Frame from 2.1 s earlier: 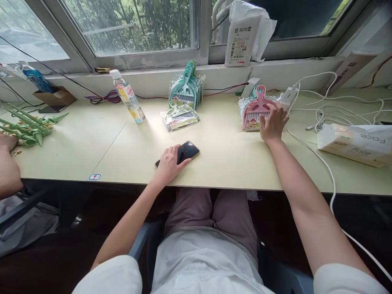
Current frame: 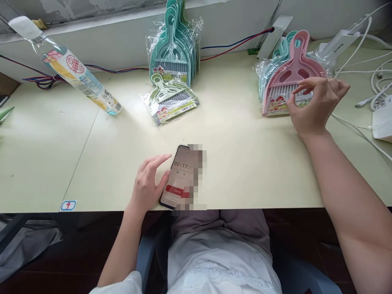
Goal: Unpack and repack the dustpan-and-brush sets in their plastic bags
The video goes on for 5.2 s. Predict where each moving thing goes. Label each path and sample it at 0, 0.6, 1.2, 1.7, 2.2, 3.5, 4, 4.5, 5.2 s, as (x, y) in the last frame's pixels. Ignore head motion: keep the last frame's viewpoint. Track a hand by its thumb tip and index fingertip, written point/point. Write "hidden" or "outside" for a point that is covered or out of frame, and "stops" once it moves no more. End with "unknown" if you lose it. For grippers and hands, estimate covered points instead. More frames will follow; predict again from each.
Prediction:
black smartphone: (180, 177) (180, 177) (180, 177) (180, 177) (180, 177) (189, 172) (153, 160) (124, 145) (124, 145)
light green dustpan: (171, 98) (171, 98) (171, 98) (171, 98) (171, 98) (171, 98) (171, 98) (171, 98) (193, 99)
light green hand brush: (171, 99) (171, 99) (171, 99) (171, 99) (171, 99) (171, 99) (171, 99) (171, 99) (193, 97)
clear plastic bag: (169, 100) (169, 100) (169, 100) (169, 100) (169, 100) (169, 100) (169, 100) (169, 100) (192, 100)
colorful paper label card: (177, 110) (177, 110) (177, 110) (177, 110) (177, 110) (177, 110) (177, 110) (177, 110) (198, 107)
left hand: (168, 172)/(170, 157) (165, 194)/(172, 186) (163, 194)/(171, 184) (163, 193)/(169, 184) (164, 196)/(171, 186) (197, 177)/(179, 150) (165, 160)/(145, 139) (154, 108)/(143, 97) (185, 108)/(168, 100)
right hand: (292, 98)/(299, 84) (293, 96)/(298, 87) (296, 94)/(296, 87) (288, 98)/(294, 91) (291, 95)/(295, 89) (295, 93)/(291, 88) (291, 94)/(286, 88) (278, 95)/(268, 86) (215, 118)/(215, 98)

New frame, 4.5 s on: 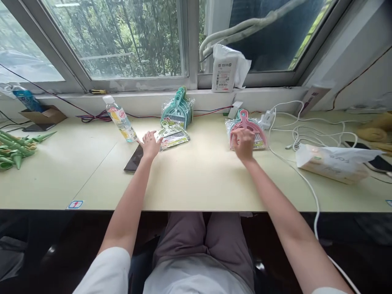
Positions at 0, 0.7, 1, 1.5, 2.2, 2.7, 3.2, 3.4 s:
light green dustpan: (172, 136) (187, 136) (186, 140) (190, 128) (199, 138) stops
light green hand brush: (173, 136) (188, 136) (186, 139) (191, 128) (200, 138) stops
clear plastic bag: (171, 136) (187, 137) (186, 141) (191, 128) (200, 137) (198, 141) (194, 143) (193, 143)
colorful paper label card: (175, 141) (191, 141) (188, 144) (195, 137) (207, 146) (210, 146) stops
left hand: (162, 139)/(157, 132) (182, 141)/(172, 135) (176, 138)/(177, 138) (183, 140)/(182, 130) (181, 134)/(185, 134) (168, 128)/(171, 128) (179, 135)/(179, 137) (178, 134)/(178, 136)
right hand: (236, 137)/(230, 133) (201, 149)/(202, 137) (201, 150)/(198, 144) (200, 139)/(200, 140) (206, 139)/(210, 138) (206, 139)/(211, 136) (206, 139)/(211, 135) (208, 136)/(212, 133)

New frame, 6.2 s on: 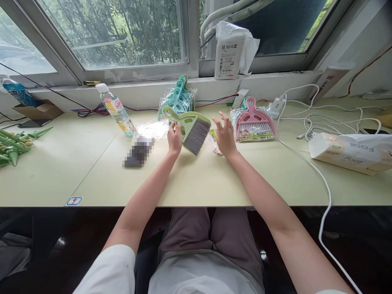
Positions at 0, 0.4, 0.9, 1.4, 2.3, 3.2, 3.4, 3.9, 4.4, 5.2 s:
light green dustpan: (191, 129) (201, 138) (191, 135) (186, 148) (186, 147) (202, 151) (201, 152) (205, 153) (207, 154) (208, 141)
light green hand brush: (194, 131) (202, 142) (226, 134) (214, 149) (213, 148) (205, 153) (203, 153) (207, 154) (209, 155) (209, 142)
left hand: (179, 122)/(180, 120) (198, 127)/(200, 129) (183, 123)/(187, 128) (176, 133)/(173, 141) (177, 138)/(175, 142) (187, 139)/(193, 132) (188, 140)/(195, 135) (191, 141)/(195, 141) (192, 144)/(195, 144) (204, 140)/(207, 138)
right hand: (218, 130)/(211, 119) (204, 131)/(202, 133) (225, 115)/(219, 130) (214, 134)/(215, 139) (208, 140)/(211, 139) (199, 143)/(203, 143) (197, 144)/(201, 145) (198, 142)/(201, 143) (199, 143)/(202, 145) (210, 128)/(212, 133)

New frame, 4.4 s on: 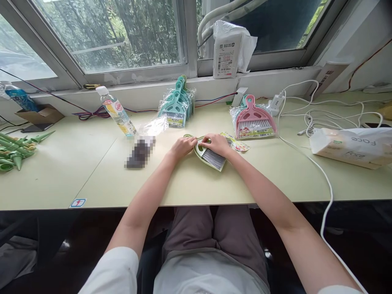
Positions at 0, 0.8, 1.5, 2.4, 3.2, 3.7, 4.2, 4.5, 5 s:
light green dustpan: (208, 153) (209, 140) (190, 130) (190, 130) (191, 131) stops
light green hand brush: (209, 154) (210, 141) (191, 131) (190, 131) (192, 132) (192, 131) (194, 129) stops
colorful paper label card: (238, 145) (238, 145) hidden hidden (194, 169) (182, 172) (198, 140) stops
left hand: (192, 144)/(196, 144) (205, 139)/(208, 137) (183, 129)/(183, 127) (183, 130)/(182, 127) (184, 130)/(183, 127) (184, 130)/(184, 128) (190, 132)/(187, 128) (192, 135)/(188, 129) (191, 138)/(186, 128)
right hand: (199, 143)/(203, 144) (210, 127)/(213, 131) (216, 143)/(208, 139) unknown

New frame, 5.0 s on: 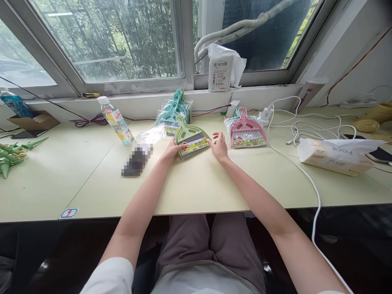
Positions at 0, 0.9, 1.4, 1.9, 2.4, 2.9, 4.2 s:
light green dustpan: (190, 138) (194, 138) (194, 136) (198, 135) (206, 130) (205, 132) (196, 139)
light green hand brush: (191, 137) (195, 138) (195, 135) (199, 134) (207, 130) (206, 132) (196, 138)
clear plastic bag: (151, 135) (151, 135) (151, 135) (150, 135) (171, 129) (173, 134) (172, 139)
colorful paper label card: (194, 146) (198, 145) (198, 143) (202, 140) (209, 137) (208, 138) (201, 143)
left hand: (188, 146)/(183, 137) (191, 147)/(188, 135) (190, 143)/(187, 134) (165, 139)/(163, 131) (168, 135)/(172, 137) (164, 136)/(166, 133) (167, 147)/(171, 138)
right hand: (208, 140)/(212, 135) (204, 141)/(205, 140) (202, 143)/(204, 140) (206, 142)/(209, 138) (212, 140)/(216, 137) (211, 140)/(216, 137) (205, 142)/(207, 138)

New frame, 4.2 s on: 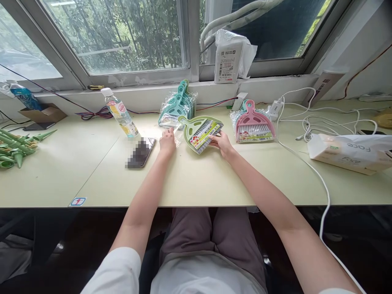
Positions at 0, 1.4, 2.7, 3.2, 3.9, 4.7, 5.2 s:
clear plastic bag: (176, 132) (183, 121) (190, 120) (196, 120) (197, 120) (202, 122) (203, 122)
left hand: (170, 140)/(174, 132) (183, 133)/(187, 127) (198, 138)/(197, 126) (190, 129)/(196, 131) (192, 130)/(196, 129) (199, 142)/(200, 135) (200, 144)/(200, 136)
right hand: (210, 136)/(211, 132) (205, 140)/(207, 134) (209, 133)/(212, 129) (209, 132)/(213, 128) (208, 132)/(213, 129) (217, 129)/(217, 130) (219, 127)/(217, 130)

